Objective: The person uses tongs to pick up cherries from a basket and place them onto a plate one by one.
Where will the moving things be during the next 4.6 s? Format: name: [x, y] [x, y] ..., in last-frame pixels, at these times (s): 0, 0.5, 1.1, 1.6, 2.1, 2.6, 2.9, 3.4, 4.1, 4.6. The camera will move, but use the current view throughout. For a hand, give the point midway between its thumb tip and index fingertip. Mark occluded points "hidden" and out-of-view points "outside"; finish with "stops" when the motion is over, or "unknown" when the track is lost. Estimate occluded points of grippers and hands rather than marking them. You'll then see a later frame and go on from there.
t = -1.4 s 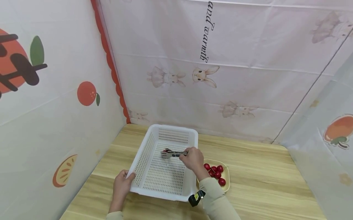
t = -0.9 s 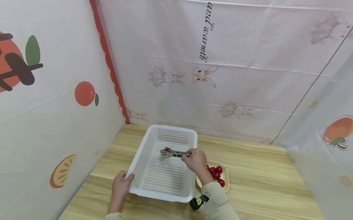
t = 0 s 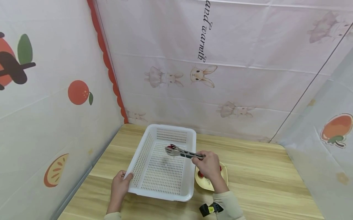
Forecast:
metal tongs: [186, 154] [196, 157] [206, 162] [218, 168] [230, 181] [231, 193] [229, 192] [232, 188] [244, 187] [256, 181]
red cherry: [172, 149] [178, 150] [185, 151] [195, 154] [205, 163] [209, 178] [207, 182] stops
right hand: [192, 157] [203, 161] [215, 169] [227, 177] [239, 190] [240, 201] [237, 200] [239, 198] [249, 196] [261, 193]

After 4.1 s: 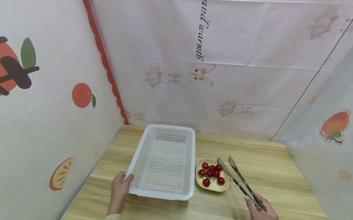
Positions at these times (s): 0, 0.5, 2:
metal tongs: [243, 185] [254, 179] [245, 180]
right hand: [248, 193] [260, 191] [246, 200]

